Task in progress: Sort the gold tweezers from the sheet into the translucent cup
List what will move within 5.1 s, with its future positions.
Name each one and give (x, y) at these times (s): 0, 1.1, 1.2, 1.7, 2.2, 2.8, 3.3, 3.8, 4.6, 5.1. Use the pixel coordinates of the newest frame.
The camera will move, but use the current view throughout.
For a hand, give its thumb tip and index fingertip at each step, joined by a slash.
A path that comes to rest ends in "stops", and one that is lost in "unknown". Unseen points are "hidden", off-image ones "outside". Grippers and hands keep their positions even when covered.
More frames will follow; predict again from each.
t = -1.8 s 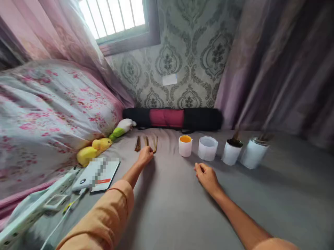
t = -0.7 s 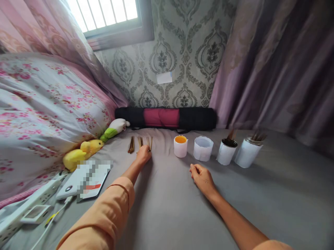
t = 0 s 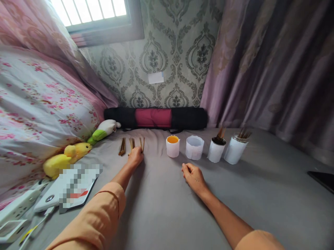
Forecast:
gold angled tweezers: (144, 144) (144, 144) (144, 144) (144, 145) (144, 144) (147, 148) (151, 154) (156, 159) (159, 157) (166, 156)
left hand: (141, 153)/(143, 153) (142, 152)/(142, 152) (142, 152)/(142, 153) (142, 151)/(142, 151) (146, 148)/(146, 150) (150, 153)/(150, 154) (157, 163)/(156, 159) (162, 169)/(163, 166) (167, 176)/(168, 171) (168, 179)/(171, 174)

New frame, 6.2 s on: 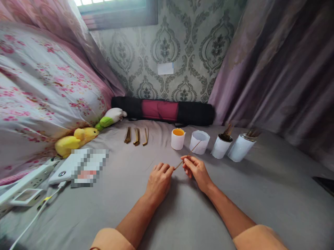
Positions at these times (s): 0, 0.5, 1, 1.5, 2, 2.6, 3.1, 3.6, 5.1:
gold angled tweezers: (187, 156) (187, 157) (187, 159) (189, 158) (189, 158) (193, 161) (194, 163) (194, 164) (198, 164)
left hand: (170, 174)/(176, 170) (169, 173)/(175, 170) (170, 170)/(173, 168) (174, 169)/(176, 170) (178, 172)/(180, 173) (184, 179)/(186, 177) (186, 184)/(188, 182) stops
right hand: (186, 159)/(182, 159) (185, 158)/(182, 160) (187, 158)/(183, 159) (190, 157)/(186, 158) (189, 156)/(186, 159) (193, 158)/(190, 162) (193, 161)/(189, 166) (199, 153)/(193, 158) (214, 142)/(208, 147)

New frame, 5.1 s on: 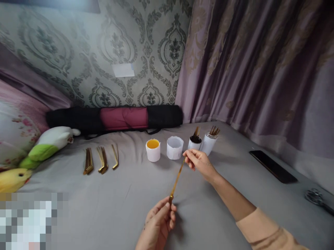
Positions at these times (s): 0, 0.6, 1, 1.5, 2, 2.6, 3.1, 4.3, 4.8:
gold angled tweezers: (178, 176) (180, 175) (192, 162) (206, 143) (212, 132) (207, 131) (202, 133) (198, 135) (197, 135)
left hand: (172, 204)/(171, 198) (169, 202)/(170, 198) (164, 200)/(166, 196) (161, 200)/(164, 195) stops
right hand: (188, 151)/(184, 156) (192, 149)/(189, 154) (207, 140)/(203, 144) (225, 123)/(220, 127) (232, 115)/(228, 118) (226, 113)/(220, 115) (210, 119)/(207, 121) (203, 128)/(200, 131) (200, 130)/(197, 133)

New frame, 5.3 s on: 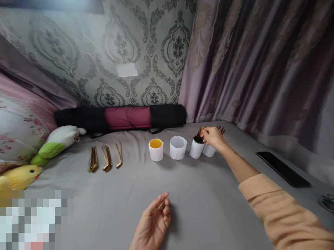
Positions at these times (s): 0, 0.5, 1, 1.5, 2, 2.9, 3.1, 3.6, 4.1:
left hand: (164, 198)/(166, 195) (163, 199)/(166, 195) (163, 199)/(166, 195) (163, 198)/(166, 195) (164, 199)/(166, 196) (161, 196)/(164, 193) (156, 191)/(158, 190) (141, 177)/(141, 178) unknown
right hand: (203, 132)/(201, 136) (205, 133)/(202, 136) (208, 132)/(205, 134) (211, 136)/(207, 140) (192, 154)/(190, 160) (166, 169)/(165, 176) stops

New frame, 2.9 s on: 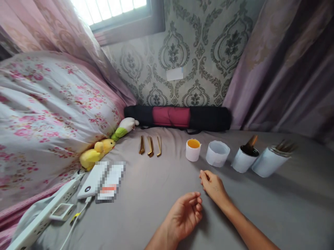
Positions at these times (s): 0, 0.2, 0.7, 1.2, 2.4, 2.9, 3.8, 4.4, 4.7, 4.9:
left hand: (195, 195)/(199, 194) (191, 189)/(193, 189) (177, 171)/(177, 172) unknown

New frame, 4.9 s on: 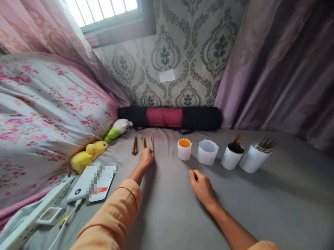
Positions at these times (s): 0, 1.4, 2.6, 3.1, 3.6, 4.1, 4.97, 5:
gold angled tweezers: (153, 145) (156, 149) (166, 160) (169, 162) (169, 157) (177, 155) (194, 167) (194, 167)
left hand: (153, 153)/(153, 154) (160, 156)/(160, 153) (172, 170)/(174, 168) (177, 176)/(179, 173) (177, 178)/(180, 172) (175, 180)/(180, 173) (178, 185)/(184, 176) (178, 185)/(184, 177)
right hand: (192, 172)/(191, 179) (192, 172)/(192, 180) (190, 172)/(190, 178) (191, 172)/(189, 177) (191, 172)/(189, 174) (191, 172)/(188, 171) stops

